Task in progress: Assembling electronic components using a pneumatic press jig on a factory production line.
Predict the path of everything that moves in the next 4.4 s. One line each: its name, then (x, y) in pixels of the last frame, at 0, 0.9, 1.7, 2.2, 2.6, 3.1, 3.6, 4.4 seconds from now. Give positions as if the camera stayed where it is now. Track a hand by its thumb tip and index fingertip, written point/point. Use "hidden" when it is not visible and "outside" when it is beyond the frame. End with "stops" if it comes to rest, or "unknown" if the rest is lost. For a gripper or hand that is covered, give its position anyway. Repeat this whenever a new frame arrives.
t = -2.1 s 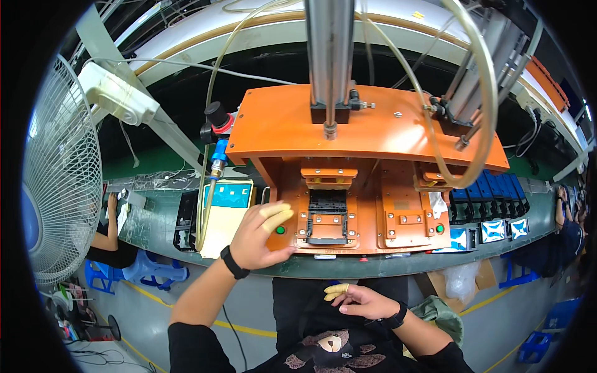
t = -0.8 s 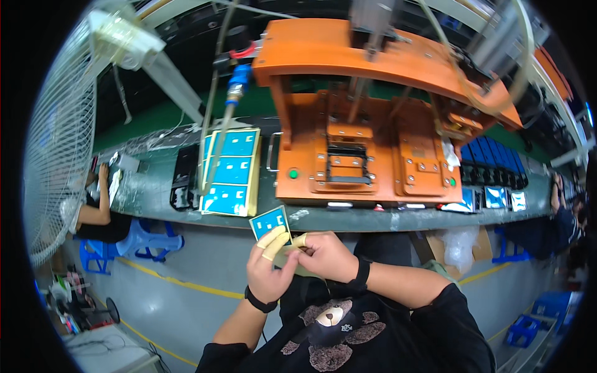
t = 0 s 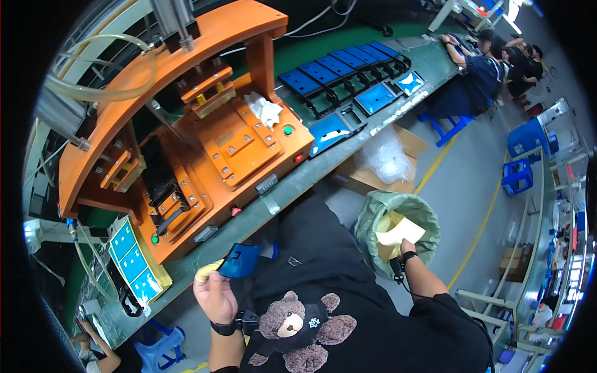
black plastic housing: (168, 200) (152, 184) hidden hidden hidden hidden hidden hidden
blue adhesive film: (240, 261) (166, 242) (169, 192) (168, 192) (167, 184) (165, 198) (163, 186) (160, 161)
left hand: (212, 274)/(212, 266) (141, 235)/(143, 233) (141, 180)/(140, 178) (148, 194)/(146, 190) (154, 196)/(150, 192) (153, 268)/(148, 259) (142, 246)/(138, 236) (208, 281)/(185, 255)
right hand: (402, 235)/(403, 235) (197, 181)/(163, 163) (314, 58)/(308, 60) (306, 59)/(307, 62) (329, 57)/(330, 60) (330, 53)/(329, 56) (348, 46)/(358, 36) (392, 174)/(359, 150)

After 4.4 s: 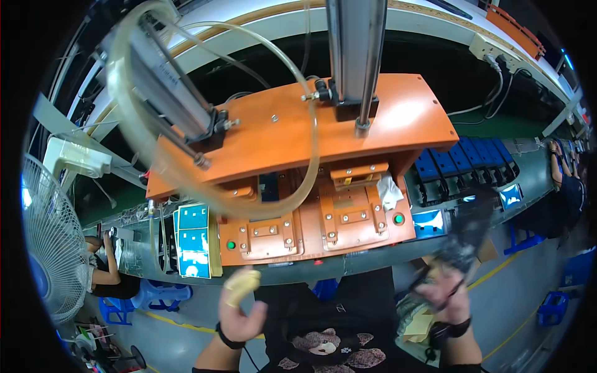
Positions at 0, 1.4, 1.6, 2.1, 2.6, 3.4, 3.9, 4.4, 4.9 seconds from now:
black plastic housing: (464, 238) (263, 225) stops
pair of blue-faced housings: (435, 172) (435, 172) (433, 169) (420, 130) (359, 120) (284, 140) stops
pair of blue-faced housings: (465, 162) (465, 162) (465, 162) (465, 162) (465, 162) (465, 162) (470, 154) (472, 125) (443, 103)
left hand: (265, 308)/(257, 282) (228, 264)/(221, 245) (235, 262)/(228, 243) (200, 247)/(204, 232) (198, 253)/(204, 236) (221, 211)/(230, 202) (203, 249)/(203, 237) (216, 248)/(209, 237) (193, 241)/(212, 225)
right hand: (453, 296)/(440, 261) (430, 215)/(439, 207) (437, 191)/(449, 187) (432, 148)/(438, 150) (384, 128)/(391, 131) (469, 146)/(477, 144) (480, 171)/(483, 168) (476, 135)/(479, 138) (453, 113)/(458, 116)

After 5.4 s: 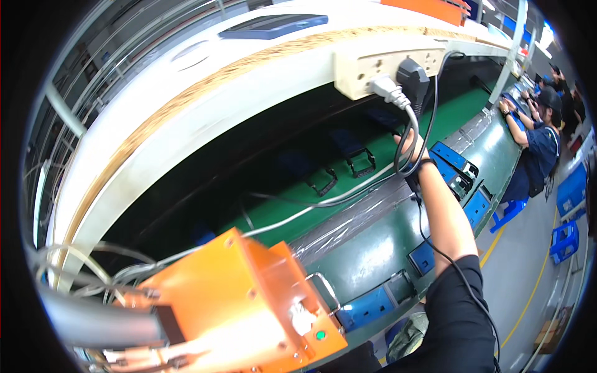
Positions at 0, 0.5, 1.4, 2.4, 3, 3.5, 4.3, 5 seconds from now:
black plastic housing: (199, 366) (199, 366) (402, 225) (352, 245) stops
blue adhesive film: outside outside outside outside outside outside (197, 322) (198, 320)
left hand: (182, 370)/(179, 353) (189, 369)/(179, 363) outside outside outside outside (141, 293)/(151, 283) (144, 291)/(151, 280)
right hand: (393, 137)/(401, 133) outside (455, 245)/(444, 247) outside outside outside outside outside

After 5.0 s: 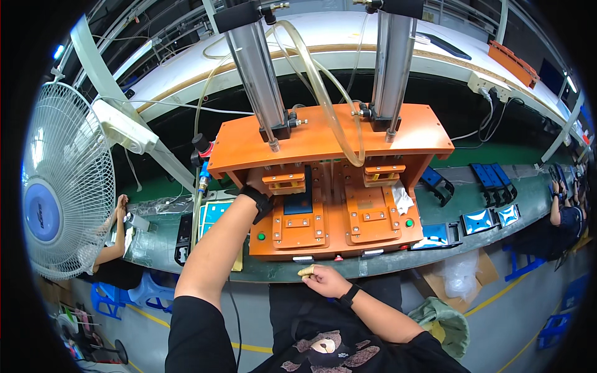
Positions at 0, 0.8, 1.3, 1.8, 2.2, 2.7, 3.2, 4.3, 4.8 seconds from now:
black plastic housing: (184, 239) (184, 239) (184, 239) (187, 238) (201, 292) (268, 289) (295, 229) (297, 221) (297, 221)
left hand: (264, 152)/(276, 148) (294, 185)/(292, 171) (241, 256)/(239, 244) (191, 256)/(173, 246) (203, 318)/(212, 305) (273, 338)/(300, 309) (298, 274)/(294, 232) (275, 266)/(267, 237) (235, 250)/(226, 239)
right hand: (304, 281)/(301, 274) (306, 279)/(303, 273) (308, 282)/(305, 276) (307, 281)/(304, 277) (290, 317)/(280, 297) (316, 336)/(295, 324) (320, 267)/(313, 258) (342, 290)/(340, 282) (309, 302)/(304, 294)

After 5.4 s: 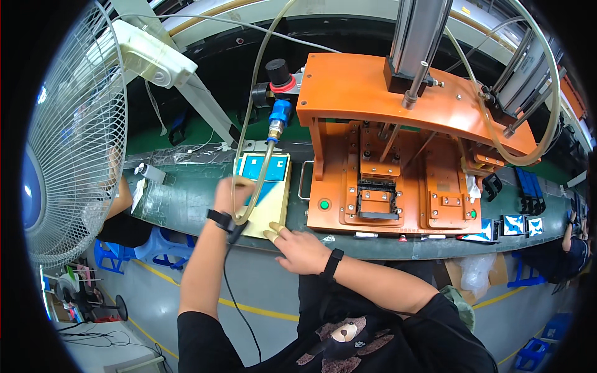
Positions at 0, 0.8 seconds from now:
black plastic housing: (377, 196) (384, 186)
blue adhesive film: (261, 191) (333, 267)
left hand: (250, 186)/(246, 185) (299, 252)/(301, 233)
right hand: (280, 259)/(270, 236) (402, 222)/(403, 208)

